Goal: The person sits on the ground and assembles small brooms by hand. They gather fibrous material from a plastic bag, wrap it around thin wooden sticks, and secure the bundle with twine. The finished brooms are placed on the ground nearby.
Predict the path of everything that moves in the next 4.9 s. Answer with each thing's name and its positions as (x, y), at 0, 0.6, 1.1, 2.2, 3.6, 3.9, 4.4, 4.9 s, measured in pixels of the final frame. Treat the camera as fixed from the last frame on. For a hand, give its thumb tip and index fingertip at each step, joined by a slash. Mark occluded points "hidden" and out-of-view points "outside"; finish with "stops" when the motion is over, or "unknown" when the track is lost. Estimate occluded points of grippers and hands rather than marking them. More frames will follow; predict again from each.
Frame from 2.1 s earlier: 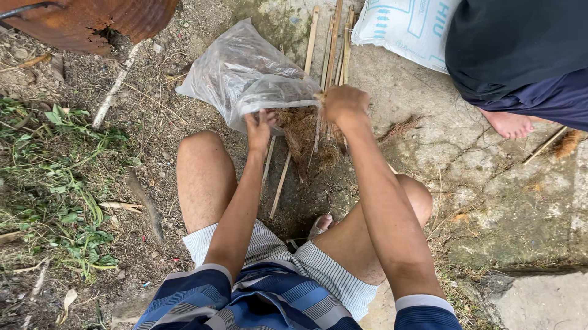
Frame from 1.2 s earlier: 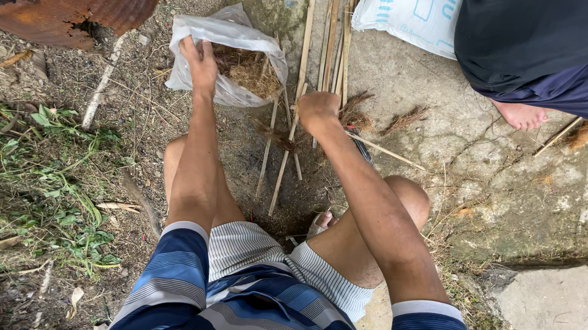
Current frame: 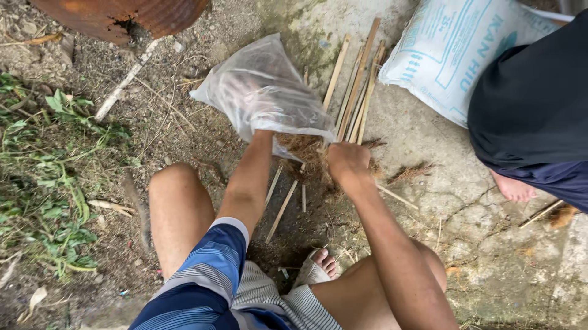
clear plastic bag of coconut fiber: (262, 92) (269, 100) (273, 106) (283, 125) (267, 107) stops
wooden stick with fiber-wrapped head: (377, 186) (388, 197) (366, 148) (375, 178) (338, 176) (340, 169) (340, 158) (363, 184)
left hand: (255, 72)/(244, 61) (271, 94)/(269, 86) (279, 119)/(275, 110) (324, 166)/(320, 159) (309, 117)/(306, 91) (318, 112)/(316, 93) (309, 111)/(307, 95) (318, 101)/(318, 94)
right hand: (340, 160)/(341, 165) (337, 165)/(348, 163) (347, 140)/(364, 140) (349, 153)/(357, 149) (313, 177)/(329, 178) (315, 171)/(318, 143) (319, 160)/(323, 137) (335, 162)/(334, 142)

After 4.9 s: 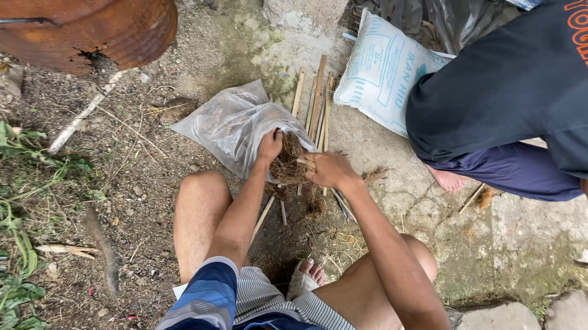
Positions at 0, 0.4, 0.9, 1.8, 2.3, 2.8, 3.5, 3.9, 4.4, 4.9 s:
wooden stick with fiber-wrapped head: (334, 192) (325, 184) (309, 171) (322, 177) (326, 194) (308, 209) (312, 170) (317, 169) (327, 172) (321, 168)
clump of golden coconut fiber: hidden hidden hidden (291, 153) (286, 146) (268, 129) (287, 142) (293, 142) (303, 142) (311, 141)
left hand: (285, 122)/(283, 117) (291, 144)/(291, 139) (291, 147)/(280, 132) (294, 159)/(284, 136) (286, 152)/(284, 135) (275, 126)/(267, 113) (296, 138)/(292, 123) (297, 135)/(293, 125) (305, 140)/(301, 132) (305, 129)/(297, 116)
right hand: (307, 176)/(304, 158) (298, 174)/(299, 160) (286, 162)/(286, 131) (292, 155)/(291, 126) (308, 175)/(316, 174) (286, 193)/(287, 186) (302, 146)/(304, 130) (314, 140)/(320, 127) (330, 145)/(331, 135) (334, 138)/(337, 126)

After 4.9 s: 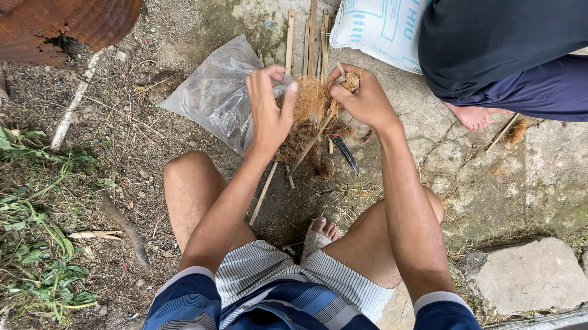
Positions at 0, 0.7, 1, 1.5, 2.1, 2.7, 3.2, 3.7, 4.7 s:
wooden stick with fiber-wrapped head: (322, 126) (329, 122) (337, 116) (352, 124) (321, 133) (323, 111) (315, 108) (307, 115) (333, 142)
clump of golden coconut fiber: (307, 97) (298, 90) (265, 81) (255, 76) (302, 113) (311, 113) (324, 108) (325, 115) (274, 88)
left hand: (298, 85)/(288, 72) (287, 80)/(288, 74) (263, 71)/(242, 60) (262, 68)/(251, 57) (309, 108)/(300, 98) (313, 113)/(312, 99) (322, 104)/(323, 96) (329, 111)/(323, 96) (272, 77)/(273, 68)
right hand: (331, 90)/(334, 75) (343, 82)/(346, 77) (364, 73)/(365, 69) (373, 80)/(373, 79) (324, 95)/(322, 83) (327, 87)/(322, 88) (339, 72)/(337, 80) (328, 77)/(335, 74) (334, 94)/(349, 103)

